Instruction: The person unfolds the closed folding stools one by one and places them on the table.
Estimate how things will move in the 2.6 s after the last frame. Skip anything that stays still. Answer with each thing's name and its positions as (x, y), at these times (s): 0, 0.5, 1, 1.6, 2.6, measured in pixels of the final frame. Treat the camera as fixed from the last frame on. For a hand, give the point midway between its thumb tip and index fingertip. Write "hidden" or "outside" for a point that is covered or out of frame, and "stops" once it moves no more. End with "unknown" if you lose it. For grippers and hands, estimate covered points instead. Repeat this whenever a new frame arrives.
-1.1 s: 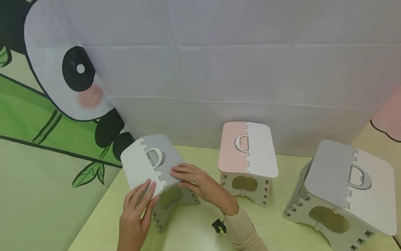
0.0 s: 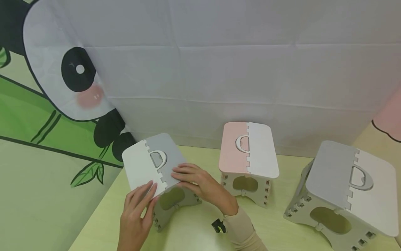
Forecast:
left hand: (152, 191) (151, 188) (151, 185) (150, 183) (156, 180)
right hand: (171, 180) (171, 178) (171, 176) (171, 174) (180, 174)

